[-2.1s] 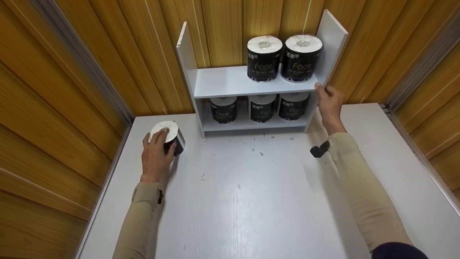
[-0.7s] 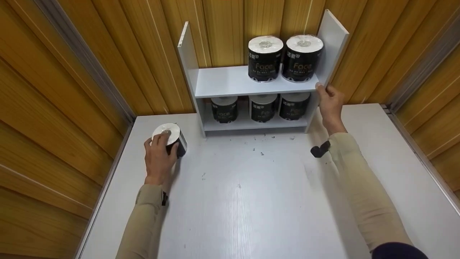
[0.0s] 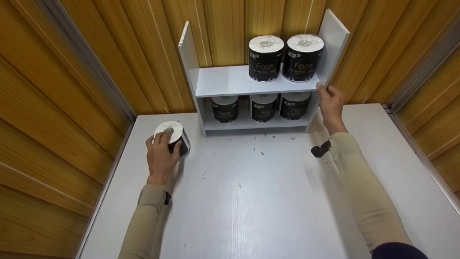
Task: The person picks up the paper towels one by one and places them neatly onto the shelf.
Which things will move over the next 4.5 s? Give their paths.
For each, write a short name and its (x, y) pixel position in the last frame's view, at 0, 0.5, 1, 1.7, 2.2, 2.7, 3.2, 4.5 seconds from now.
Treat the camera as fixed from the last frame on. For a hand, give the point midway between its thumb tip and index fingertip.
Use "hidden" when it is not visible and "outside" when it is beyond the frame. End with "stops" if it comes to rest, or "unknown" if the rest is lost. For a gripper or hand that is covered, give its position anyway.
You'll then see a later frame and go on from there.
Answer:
black-wrapped paper towel roll: (172, 139) (174, 140) (176, 138) (176, 136) (182, 134) (185, 131) (188, 130) (195, 121)
left hand: (180, 138) (182, 138) (184, 137) (184, 135) (189, 132) (194, 130) (197, 129) (204, 119)

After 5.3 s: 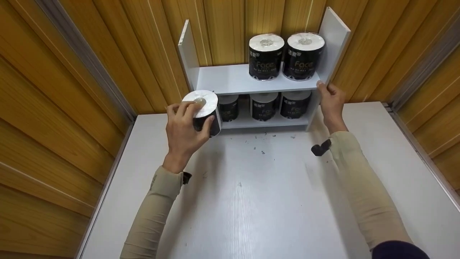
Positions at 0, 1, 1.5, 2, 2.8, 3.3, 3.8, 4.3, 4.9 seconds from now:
black-wrapped paper towel roll: (202, 114) (210, 106) (215, 104) (217, 101) (218, 94) (219, 92) (220, 86) (222, 83) (221, 78)
left hand: (211, 113) (221, 105) (225, 102) (227, 99) (227, 92) (229, 90) (230, 85) (231, 81) (230, 76)

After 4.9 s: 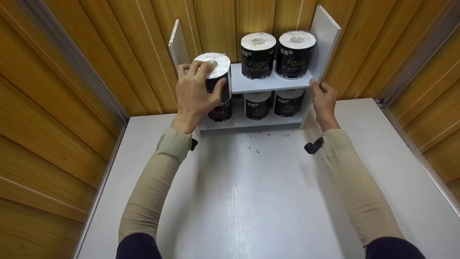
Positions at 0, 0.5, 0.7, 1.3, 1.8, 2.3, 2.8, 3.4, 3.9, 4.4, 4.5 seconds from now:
black-wrapped paper towel roll: (213, 78) (213, 76) (213, 73) (213, 72) stops
left hand: (222, 76) (223, 72) (223, 70) stops

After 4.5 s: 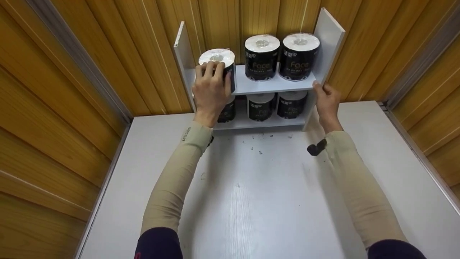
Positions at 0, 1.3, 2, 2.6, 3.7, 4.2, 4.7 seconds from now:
left hand: (230, 71) (231, 66) (230, 65) (230, 63) stops

